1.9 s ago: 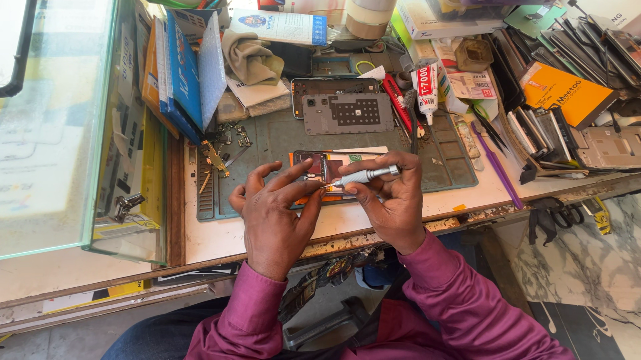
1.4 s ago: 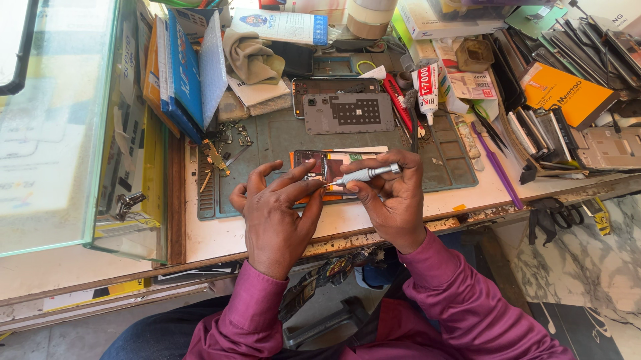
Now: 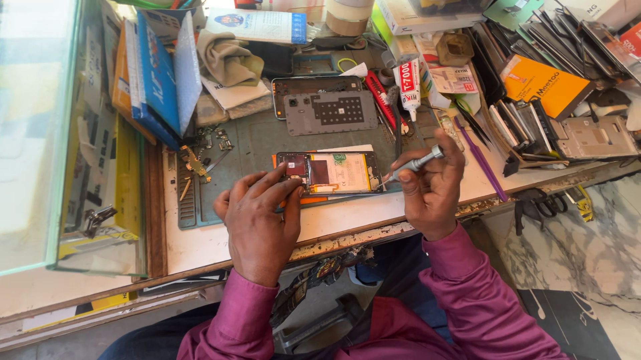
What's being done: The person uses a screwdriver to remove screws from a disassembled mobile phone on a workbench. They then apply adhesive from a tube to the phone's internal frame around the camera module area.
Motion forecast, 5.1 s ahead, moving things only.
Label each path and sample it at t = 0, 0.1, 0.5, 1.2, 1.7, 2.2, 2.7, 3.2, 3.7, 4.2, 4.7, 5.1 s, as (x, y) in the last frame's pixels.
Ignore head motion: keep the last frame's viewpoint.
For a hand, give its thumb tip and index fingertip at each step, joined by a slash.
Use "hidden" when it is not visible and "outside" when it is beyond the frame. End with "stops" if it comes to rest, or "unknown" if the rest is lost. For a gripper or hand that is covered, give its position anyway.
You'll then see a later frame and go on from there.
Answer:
silver precision screwdriver: (413, 165) (410, 166) (402, 169) (394, 170) (394, 171) (392, 173) (395, 170) (398, 173) (393, 173) (389, 174) (398, 171) (383, 173)
left hand: (298, 191)/(296, 180) (299, 192)/(297, 182) (299, 191)/(298, 181) (299, 190)/(297, 181) (299, 190)/(298, 182) (298, 189)/(296, 182) (298, 188)/(295, 181) (298, 189)/(296, 180) (298, 190)/(296, 183) (296, 190)/(294, 183) (298, 190)/(296, 182) (320, 207)/(316, 203)
right hand: (402, 173)/(441, 130) (398, 175)/(435, 132) (389, 179)/(417, 137) (383, 181)/(393, 141) (387, 181)/(397, 136) (386, 182)/(395, 141) (387, 184)/(400, 136) (391, 188)/(401, 142) (385, 189)/(397, 141) (382, 190)/(391, 142) (393, 182)/(408, 132) (370, 187)/(410, 136)

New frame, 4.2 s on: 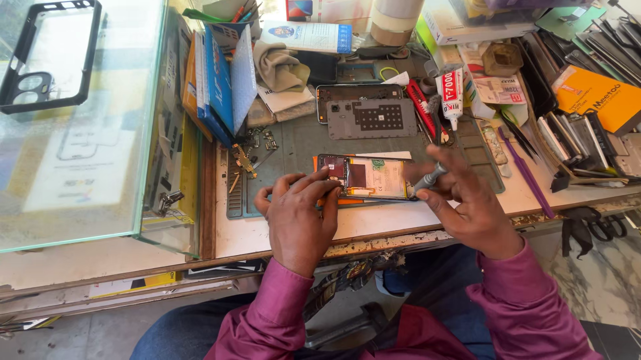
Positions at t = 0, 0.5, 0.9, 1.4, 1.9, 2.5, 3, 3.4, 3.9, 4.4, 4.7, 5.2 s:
silver precision screwdriver: (427, 180) (435, 178) (421, 178) (396, 192) (398, 191) (395, 193) (396, 195) (399, 194) (403, 173) (363, 136) (360, 130) (384, 125)
left hand: (334, 191)/(333, 185) (337, 191)/(335, 184) (357, 208)/(353, 204) (355, 213)/(358, 204) (353, 211)/(357, 205) (353, 213)/(357, 208) (357, 213)/(355, 207) (358, 214)/(352, 207) (359, 211)/(327, 168) (340, 205)/(308, 178) (338, 204)/(311, 182) (338, 205)/(317, 186)
right hand: (418, 196)/(430, 149) (430, 188)/(448, 140) (407, 191)/(450, 143) (388, 200)/(418, 161) (388, 201)/(418, 163) (384, 204)/(411, 168) (385, 205)/(414, 167) (388, 205)/(417, 167) (389, 184)/(419, 144) (352, 150)/(362, 103) (350, 143)/(362, 98) (371, 136)/(393, 92)

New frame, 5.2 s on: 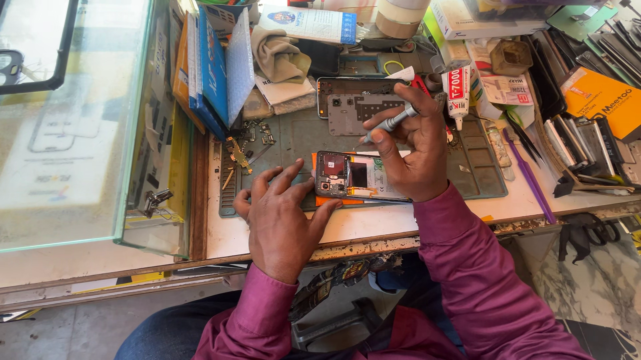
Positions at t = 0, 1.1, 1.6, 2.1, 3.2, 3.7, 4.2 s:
silver precision screwdriver: (389, 123) (344, 157) (333, 154) (341, 153) (363, 147) (481, 153) (503, 172)
right hand: (374, 133)/(401, 88) (338, 173)/(338, 132) (331, 171)/(326, 127) (333, 173)/(327, 125) (350, 157)/(359, 107) (467, 159)/(481, 115) (400, 201)/(408, 148)

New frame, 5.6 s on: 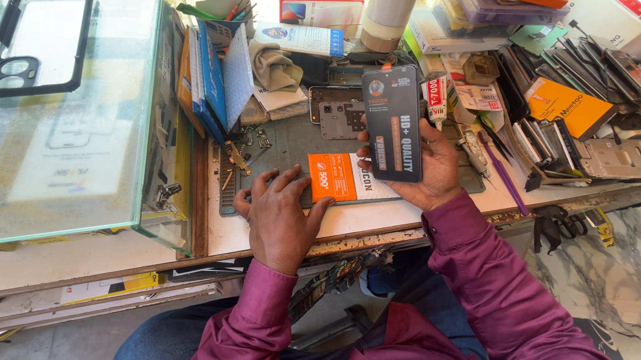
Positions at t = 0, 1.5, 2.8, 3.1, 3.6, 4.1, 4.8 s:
opened phone with exposed battery: (393, 124) (392, 133) (375, 141) (364, 168) stops
right hand: (428, 118)/(372, 118) (421, 132)/(380, 121) (380, 176)/(375, 124) (367, 198)/(360, 141) (382, 156)/(379, 118) (417, 124)/(413, 92) (432, 113)/(447, 95)

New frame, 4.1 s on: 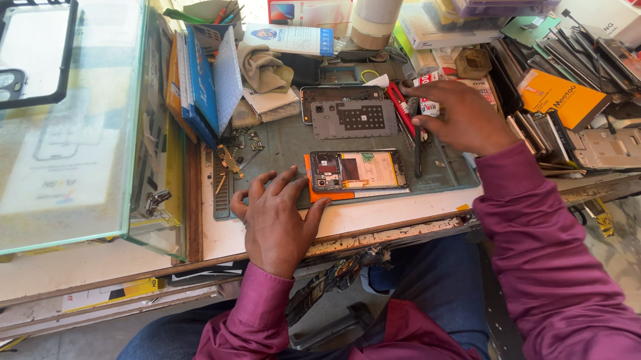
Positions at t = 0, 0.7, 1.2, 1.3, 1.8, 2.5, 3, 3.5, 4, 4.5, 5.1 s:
red and white T-7000 glue tube: (429, 94) (434, 96) (436, 161) (412, 199) (411, 233) (412, 238) (414, 254) (420, 249) (420, 245) (426, 142) (327, 114)
small white tube cap: hidden (433, 125) (397, 191) (366, 229) hidden hidden (375, 256) (359, 241) (340, 224) (319, 205) (324, 204)
left hand: (325, 202)/(304, 180) (332, 202)/(307, 180) (369, 229)/(347, 177) (381, 240)/(372, 193) (374, 246)/(382, 213) (376, 264)/(404, 246) (380, 263)/(367, 253) (377, 247)/(360, 247) (374, 240)/(359, 244) (316, 211)/(307, 205) (333, 217)/(321, 213)
right hand: (413, 124)/(409, 91) (429, 111)/(445, 92) (419, 197)/(422, 163) (398, 226)/(395, 199) (419, 244)/(412, 221) (431, 237)/(400, 226) (426, 262)/(405, 261) (419, 264)/(401, 256) (422, 262)/(403, 249) (434, 144)/(419, 145) (331, 123)/(330, 133)

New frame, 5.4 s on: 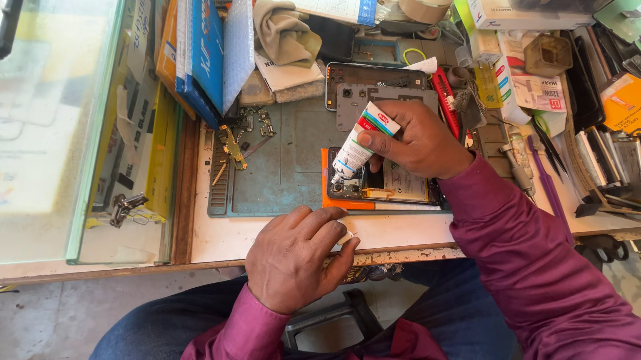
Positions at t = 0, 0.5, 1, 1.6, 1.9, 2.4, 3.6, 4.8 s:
red and white T-7000 glue tube: (365, 139) (357, 144) (356, 143) (358, 140) (359, 138) (360, 134) (363, 122) (373, 117)
right hand: (362, 139)/(361, 143) (354, 143)/(355, 149) (352, 142)/(355, 148) (355, 138)/(355, 142) (356, 135)/(356, 138) (357, 130)/(359, 135) (361, 117)/(361, 123) (369, 113)/(373, 119)

